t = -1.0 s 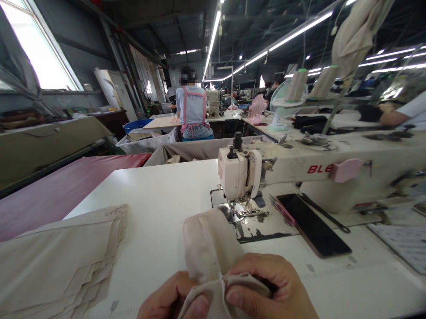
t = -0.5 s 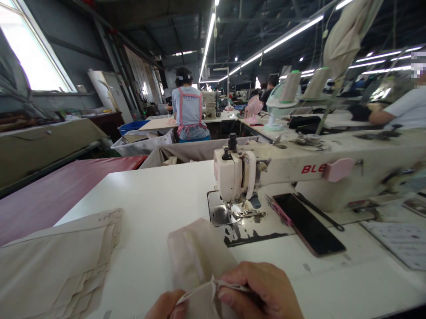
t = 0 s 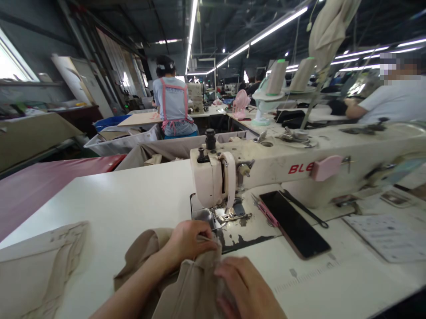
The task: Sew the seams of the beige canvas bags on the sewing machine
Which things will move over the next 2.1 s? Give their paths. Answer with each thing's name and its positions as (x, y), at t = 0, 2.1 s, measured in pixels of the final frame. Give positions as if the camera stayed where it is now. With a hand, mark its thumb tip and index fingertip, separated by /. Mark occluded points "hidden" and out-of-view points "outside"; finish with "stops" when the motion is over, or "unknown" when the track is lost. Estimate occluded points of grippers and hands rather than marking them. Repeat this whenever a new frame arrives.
right hand: (223, 297)/(211, 279) (224, 272)/(212, 241)

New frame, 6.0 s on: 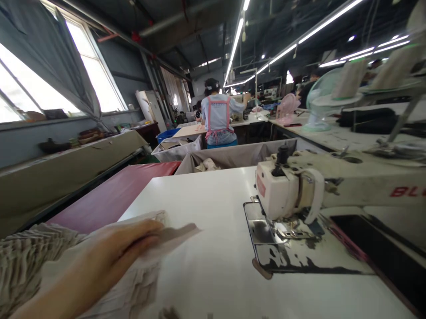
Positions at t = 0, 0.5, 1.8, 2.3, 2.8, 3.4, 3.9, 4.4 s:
beige canvas bag: hidden outside hidden hidden (268, 318) (255, 269) (257, 258) (235, 249)
beige canvas panel: (110, 253) (243, 316) hidden hidden (266, 313) (254, 266) (258, 256) (233, 246)
left hand: (153, 244)/(161, 233) (230, 309)/(234, 279) unknown

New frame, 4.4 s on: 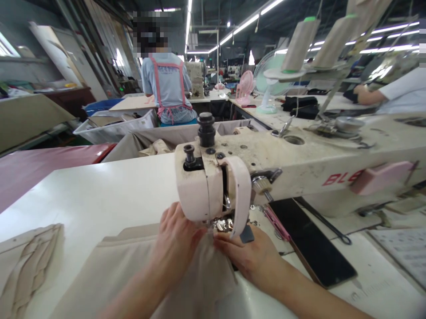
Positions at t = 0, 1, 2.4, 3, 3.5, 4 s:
beige canvas bag: (150, 275) (139, 291) (148, 285) (143, 289) (143, 269) (137, 243)
beige canvas panel: (143, 275) (134, 297) (144, 292) (139, 297) (139, 272) (134, 245)
right hand: (220, 246)/(211, 251) (217, 294)/(219, 299) unknown

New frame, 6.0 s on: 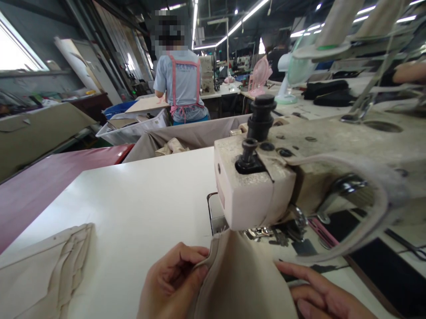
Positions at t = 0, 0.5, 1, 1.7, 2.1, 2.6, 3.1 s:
beige canvas bag: (240, 279) (228, 290) (224, 287) (208, 294) (205, 302) outside (223, 315)
beige canvas panel: (240, 279) (232, 290) (232, 289) (216, 295) (213, 303) outside (226, 315)
left hand: (201, 258)/(197, 261) outside/(213, 278) unknown

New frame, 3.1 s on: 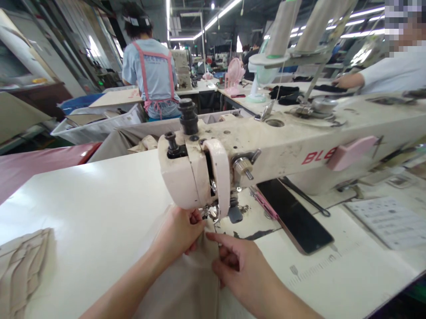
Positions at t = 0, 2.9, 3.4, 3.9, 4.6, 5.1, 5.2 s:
beige canvas bag: (183, 284) hidden (169, 257) (165, 227) (161, 192) (149, 269) (147, 269)
beige canvas panel: (185, 284) hidden (174, 250) (171, 222) (163, 188) (149, 264) (147, 264)

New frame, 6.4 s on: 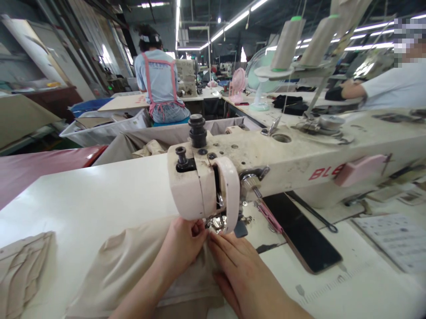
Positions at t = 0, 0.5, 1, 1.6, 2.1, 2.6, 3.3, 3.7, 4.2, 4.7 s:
beige canvas bag: (143, 270) (144, 268) (139, 265) (138, 276) (137, 267) (138, 252) (137, 254) (137, 253) (137, 253) (133, 254)
beige canvas panel: (140, 264) (141, 262) (135, 260) (138, 267) (137, 258) (138, 244) (137, 247) (137, 247) (137, 247) (133, 247)
left hand: (204, 229)/(203, 239) (202, 223)/(204, 230) (196, 216)/(199, 219) (202, 272)/(215, 264) (212, 258)/(216, 243) (204, 238)/(212, 238) (205, 236)/(212, 244) (209, 237)/(214, 241) (209, 237)/(216, 242) (204, 237)/(211, 242)
right hand: (225, 273)/(207, 242) (223, 261)/(206, 234) (224, 260)/(206, 241) (236, 308)/(209, 275) (237, 280)/(210, 263) (235, 268)/(208, 241) (237, 269)/(211, 247) (239, 267)/(215, 249) (246, 257)/(220, 243) (237, 251)/(213, 238)

